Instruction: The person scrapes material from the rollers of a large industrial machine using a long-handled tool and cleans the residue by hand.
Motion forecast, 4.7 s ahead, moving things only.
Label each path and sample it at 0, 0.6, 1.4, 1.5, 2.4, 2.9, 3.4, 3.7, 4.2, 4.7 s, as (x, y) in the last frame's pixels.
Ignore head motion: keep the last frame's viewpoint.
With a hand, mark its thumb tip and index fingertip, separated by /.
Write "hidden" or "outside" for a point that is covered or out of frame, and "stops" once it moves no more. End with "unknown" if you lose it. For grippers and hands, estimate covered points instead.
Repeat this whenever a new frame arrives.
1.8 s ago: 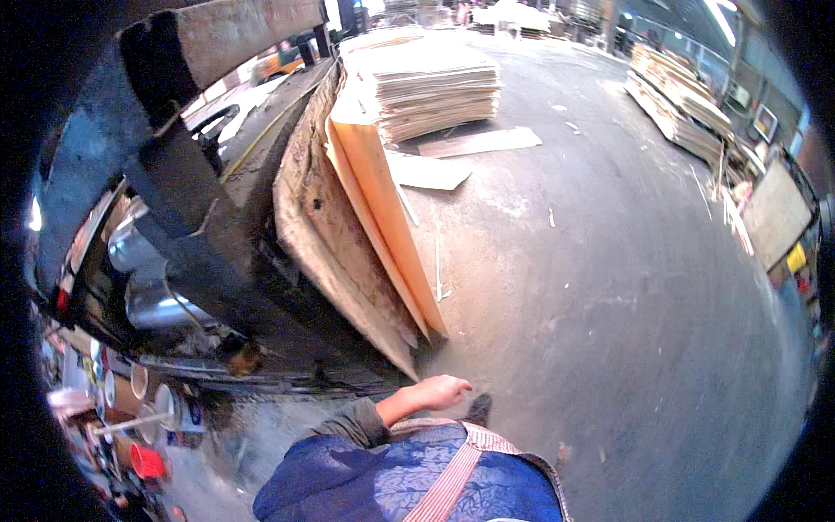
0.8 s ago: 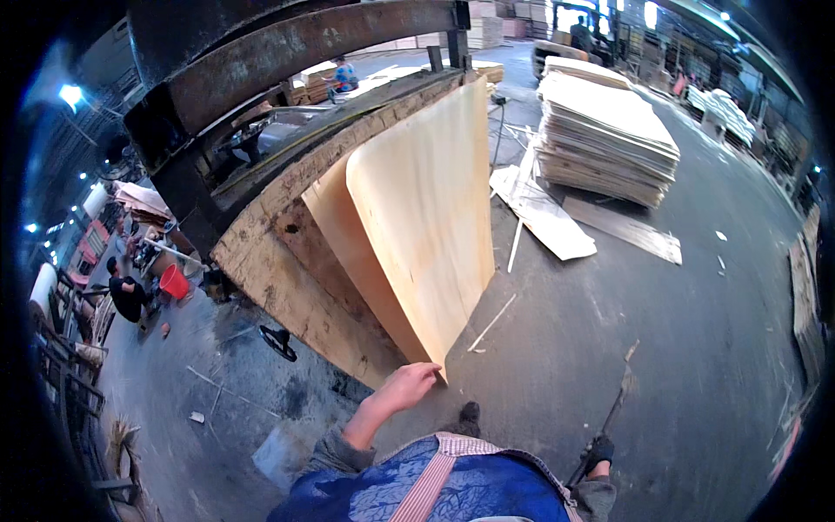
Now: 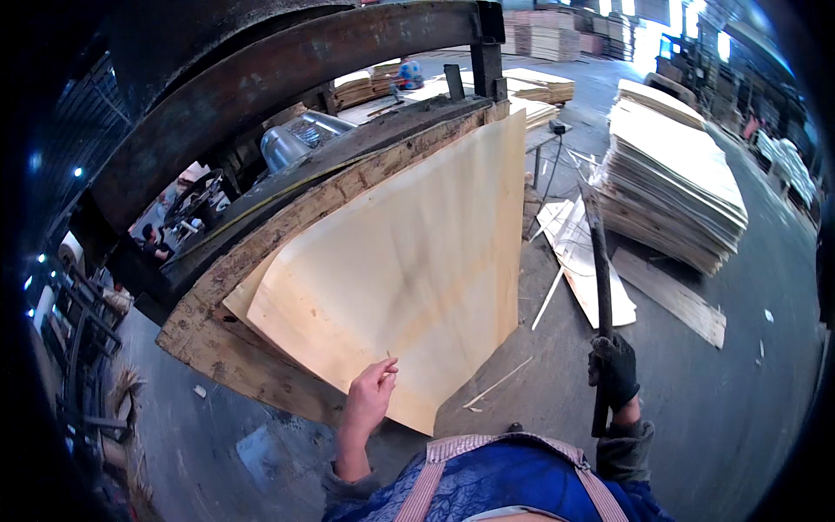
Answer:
long-handled metal scraper: (604, 300) (543, 206) (496, 117) (493, 125) (414, 181) (337, 229) (291, 329) (276, 341) (274, 347) (247, 384)
left hand: (390, 376)/(392, 361) (387, 360)/(382, 345) (388, 364)/(384, 352) (378, 363)/(374, 350) (452, 220)/(445, 212) (416, 328)/(388, 311) (425, 419)/(396, 415) (423, 432)/(404, 437) (418, 450)/(399, 455) (415, 477)/(387, 478)
right hand: (600, 342)/(598, 346) (570, 256)/(561, 257) (493, 109)/(495, 116) (494, 119)/(494, 127) (419, 177)/(408, 160) (406, 120)/(402, 103) (330, 134)/(327, 119) (380, 119)/(375, 100) (358, 159)/(340, 130) (290, 183)/(286, 180)

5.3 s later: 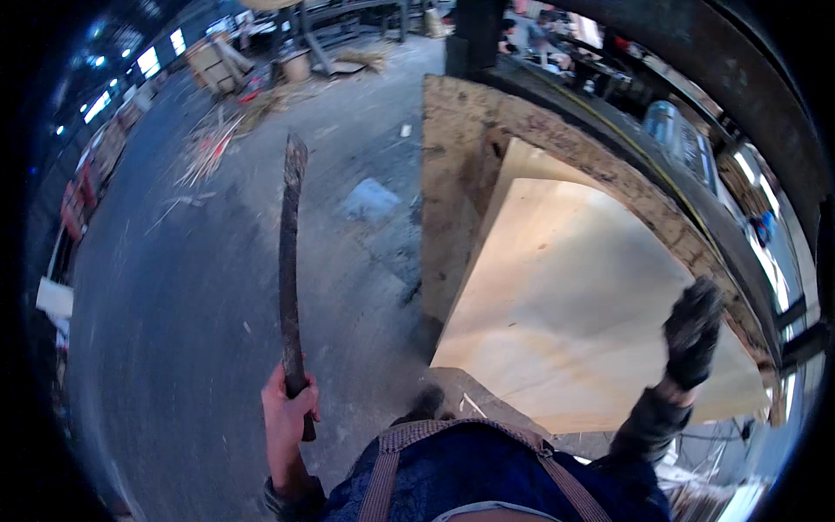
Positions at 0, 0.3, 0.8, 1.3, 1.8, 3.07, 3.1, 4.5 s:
long-handled metal scraper: (288, 287) (285, 361) (230, 372) (230, 302) (247, 217) (336, 166) (338, 166) (343, 155)
clear plastic bag: (369, 201) (369, 201) (369, 201) (369, 201) (369, 201) (369, 201) (369, 201) (349, 196)
left hand: (315, 389)/(305, 362) (301, 407)/(299, 400) (248, 399)/(251, 403) (234, 323)/(232, 324) (248, 230)/(247, 231) (337, 175)/(335, 178) (339, 174)/(336, 178) (332, 159)/(330, 161)
right hand: (682, 303)/(682, 284) (535, 333)/(527, 342) (378, 301)/(379, 306) (359, 245)/(352, 242) (376, 218)/(373, 216) (374, 204)/(383, 208) (371, 201)/(380, 205) (343, 201)/(346, 209)

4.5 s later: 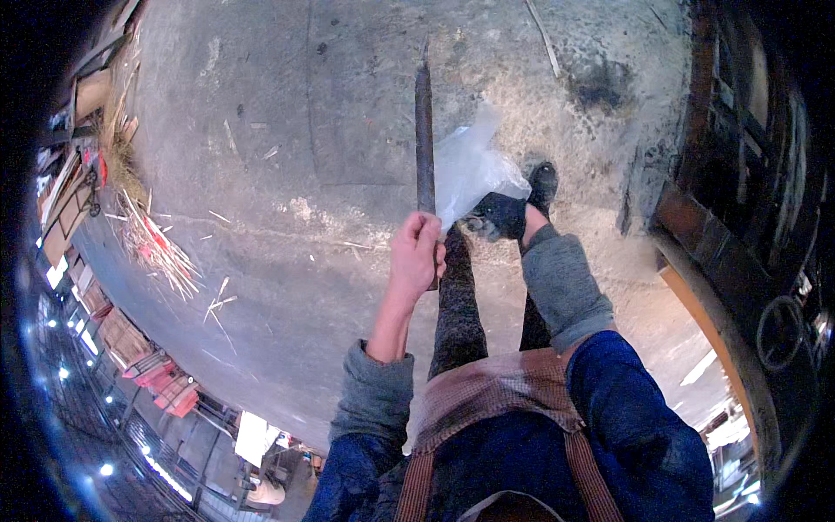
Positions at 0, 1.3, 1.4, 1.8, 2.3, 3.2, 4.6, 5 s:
long-handled metal scraper: (425, 163) (349, 209) (361, 212) (403, 162) (526, 215) (645, 392) (571, 263) (533, 434)
clear plastic bag: (470, 170) (456, 190) (458, 182) (471, 169) (508, 183) (557, 312) (605, 277) (605, 277)
left hand: (435, 220)/(436, 228) (362, 262)/(367, 267) (368, 263)/(372, 270) (408, 256)/(408, 265) (504, 292)/(497, 297) (579, 427)/(571, 425) (547, 296)/(545, 281) (490, 456)/(503, 425)
right hand: (488, 207)/(490, 198) (524, 197)/(534, 186) (522, 194)/(533, 183) (518, 191)/(531, 174) (497, 191)/(509, 168) (547, 287)/(548, 282) (527, 386)/(526, 378) (599, 364)/(598, 362)

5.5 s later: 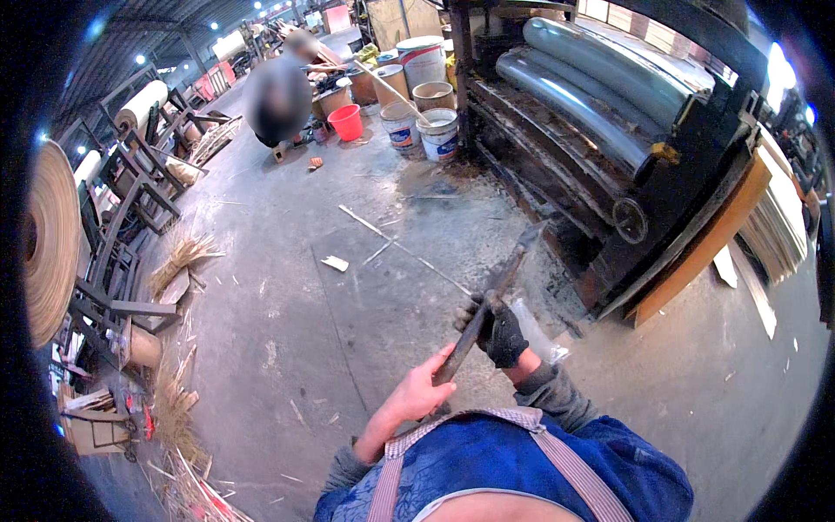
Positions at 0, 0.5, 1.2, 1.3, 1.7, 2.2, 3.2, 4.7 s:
long-handled metal scraper: (483, 313) (437, 252) (458, 162) (468, 151) (491, 86) (483, 12) (483, 6) outside
left hand: (453, 387)/(452, 346) (401, 300)/(418, 269) (439, 101)/(440, 116) (446, 91)/(447, 107) (404, 97)/(410, 100) (396, 94)/(399, 97) (400, 103)/(400, 107) (412, 66)/(412, 67)
right hand: (494, 296)/(475, 296) (464, 222)/(454, 228) (452, 159)/(457, 152) (452, 157)/(450, 154) (484, 86)/(484, 85) (486, 4)/(485, 6) outside outside

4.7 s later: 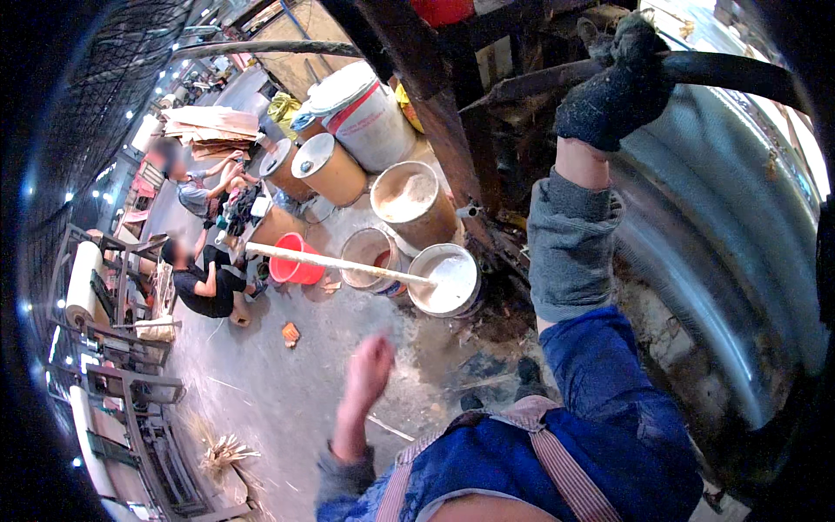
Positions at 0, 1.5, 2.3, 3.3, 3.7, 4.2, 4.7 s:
long-handled metal scraper: (626, 70) (590, 133) (578, 167) (579, 171) (575, 187) (563, 193) (545, 174)
left hand: (396, 350)/(395, 342) (408, 446)/(409, 437) (414, 447)/(414, 440) (423, 448)/(424, 442) stops
right hand: (640, 38)/(642, 36) (560, 107)/(575, 100) (568, 149)/(576, 143) (562, 159)/(561, 153) (570, 166)/(574, 163) (556, 171)/(561, 169) (532, 160)/(537, 159)

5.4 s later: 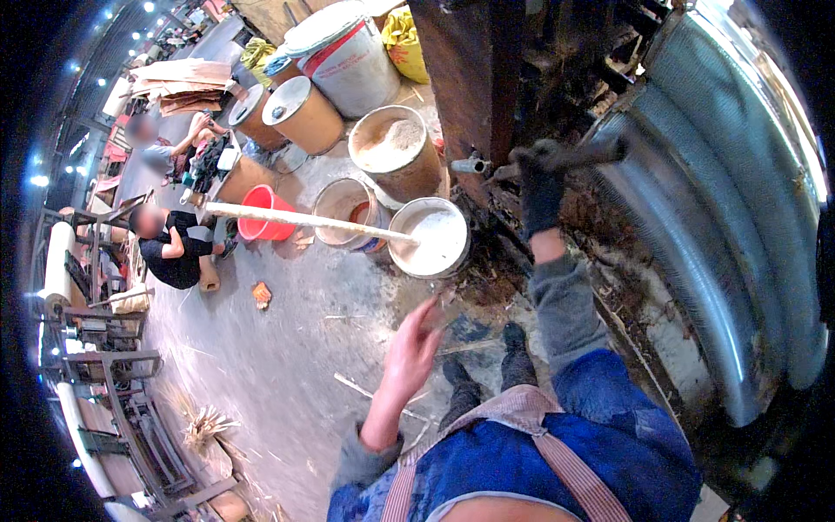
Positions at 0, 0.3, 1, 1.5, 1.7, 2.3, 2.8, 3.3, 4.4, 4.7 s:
long-handled metal scraper: (555, 161) (516, 260) (501, 250) (517, 228) (505, 215) (510, 212) (516, 244) (431, 283) (377, 153) (388, 152)
left hand: (439, 335)/(430, 306) (532, 295)/(508, 250) (518, 369)/(536, 319) (557, 334)/(558, 296) (538, 279)/(538, 248) (529, 283)/(530, 262) (505, 334)/(519, 295) (384, 414)/(397, 368) (284, 197)/(288, 169) (325, 171)/(326, 151)
right hand: (530, 145)/(534, 144) (504, 245)/(501, 246) (487, 193)/(478, 200) (490, 170)/(485, 183) (492, 173)/(485, 184) (488, 178)/(483, 184) (515, 194)/(507, 198) (463, 235)/(446, 242) (428, 121)/(419, 125) (430, 126)/(424, 131)

